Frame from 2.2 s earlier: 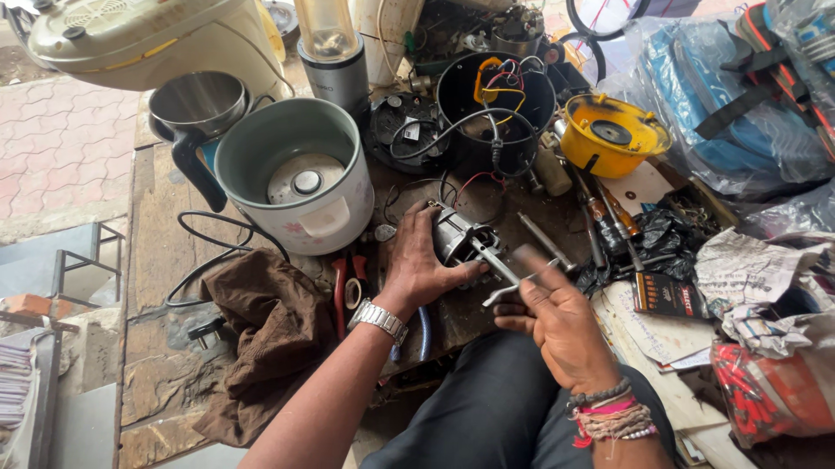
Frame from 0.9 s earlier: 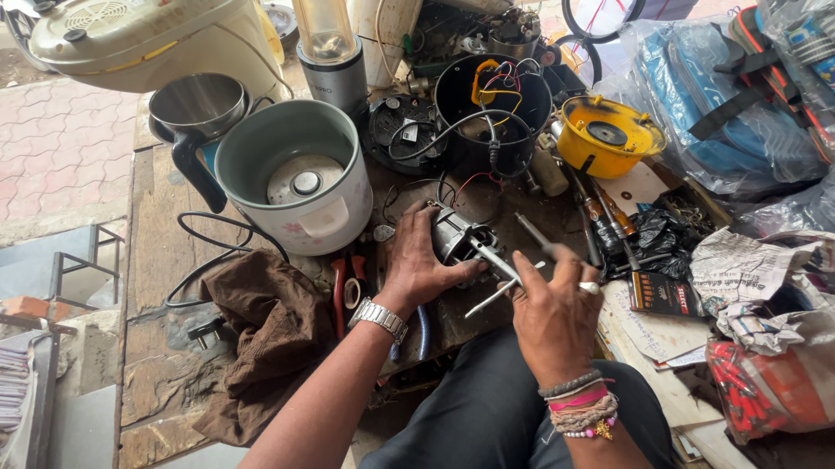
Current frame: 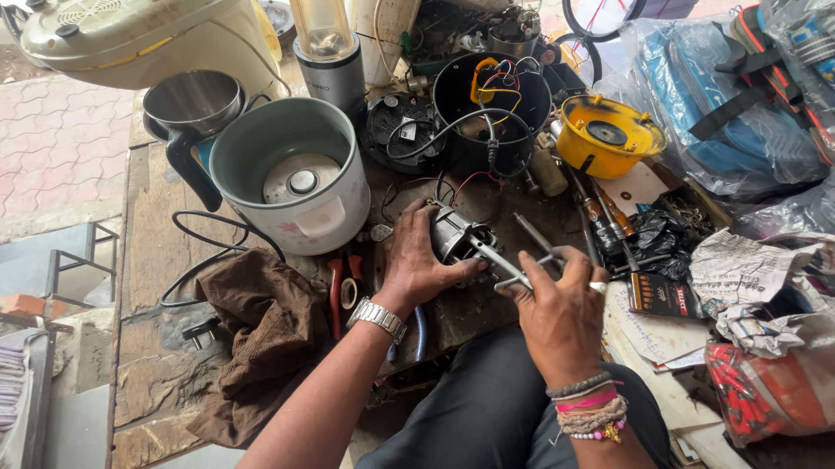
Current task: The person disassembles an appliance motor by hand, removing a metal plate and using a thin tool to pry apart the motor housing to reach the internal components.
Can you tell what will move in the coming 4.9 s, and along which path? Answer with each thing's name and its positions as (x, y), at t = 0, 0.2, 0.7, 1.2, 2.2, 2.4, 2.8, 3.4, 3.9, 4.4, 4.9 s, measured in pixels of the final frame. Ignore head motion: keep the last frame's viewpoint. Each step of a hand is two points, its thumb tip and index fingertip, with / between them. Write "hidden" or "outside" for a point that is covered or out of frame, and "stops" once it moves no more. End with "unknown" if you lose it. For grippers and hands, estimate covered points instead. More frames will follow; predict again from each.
right hand: (503, 290)/(526, 259) (512, 264)/(509, 273) (502, 294)/(520, 253) (524, 274)/(549, 245) (509, 299)/(532, 236) (513, 292)/(522, 240) (514, 269)/(500, 274) (502, 303)/(509, 259) (511, 290)/(528, 243) (524, 270)/(502, 271) (521, 271)/(504, 264)

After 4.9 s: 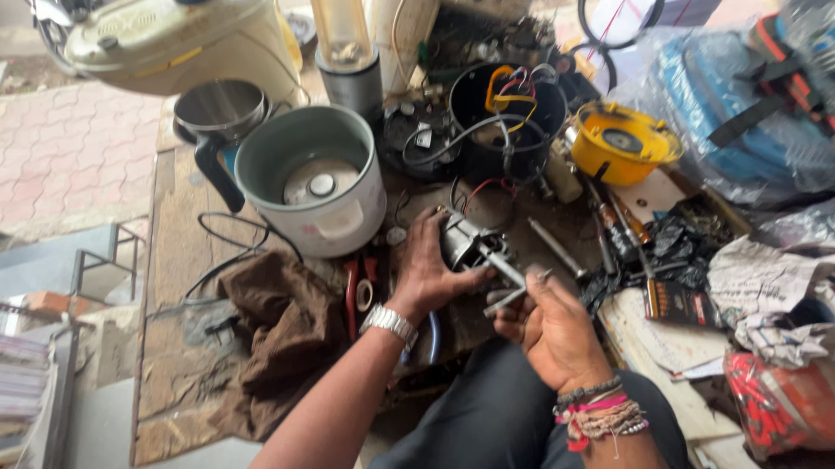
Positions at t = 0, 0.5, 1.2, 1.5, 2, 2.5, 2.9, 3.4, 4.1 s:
metal T-handle socket wrench: (513, 276) (516, 277) (508, 271) (501, 262) (502, 280) (586, 268) (578, 246) (568, 239) (568, 239)
left hand: (488, 274)/(449, 211) (486, 277)/(445, 213) (486, 274)/(446, 213) (485, 274)/(446, 214) (481, 284)/(440, 224) (496, 280)/(444, 216) (487, 235)/(451, 216) (480, 236)/(447, 214) (476, 243)/(444, 214)
right hand: (535, 274)/(518, 267) (503, 307)/(525, 262) (514, 286)/(527, 273) (504, 268)/(526, 289) (504, 289)/(522, 289) (595, 270)/(599, 270) (550, 257)/(586, 227) (472, 282)/(526, 226) (470, 288)/(521, 224)

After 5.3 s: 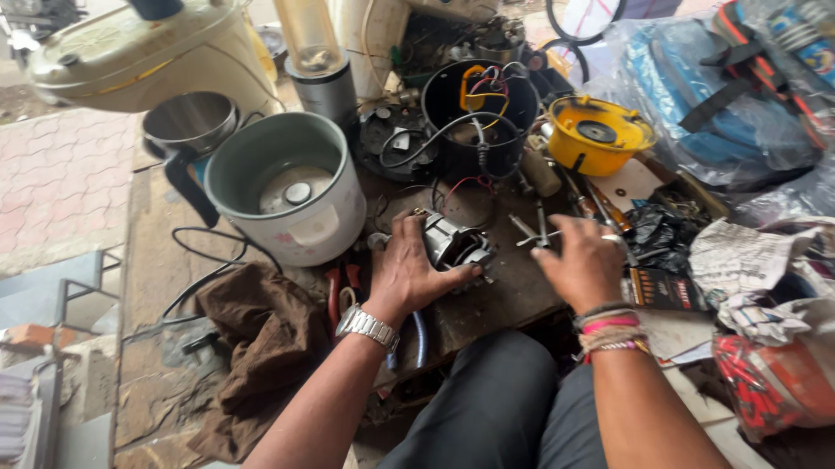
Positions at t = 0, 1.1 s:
silver electric motor: (455, 246) (453, 223)
metal T-handle socket wrench: (543, 233) (494, 252)
left hand: (476, 274)/(415, 214) (463, 205)/(413, 196)
right hand: (533, 253)/(555, 214) (508, 258)/(508, 245)

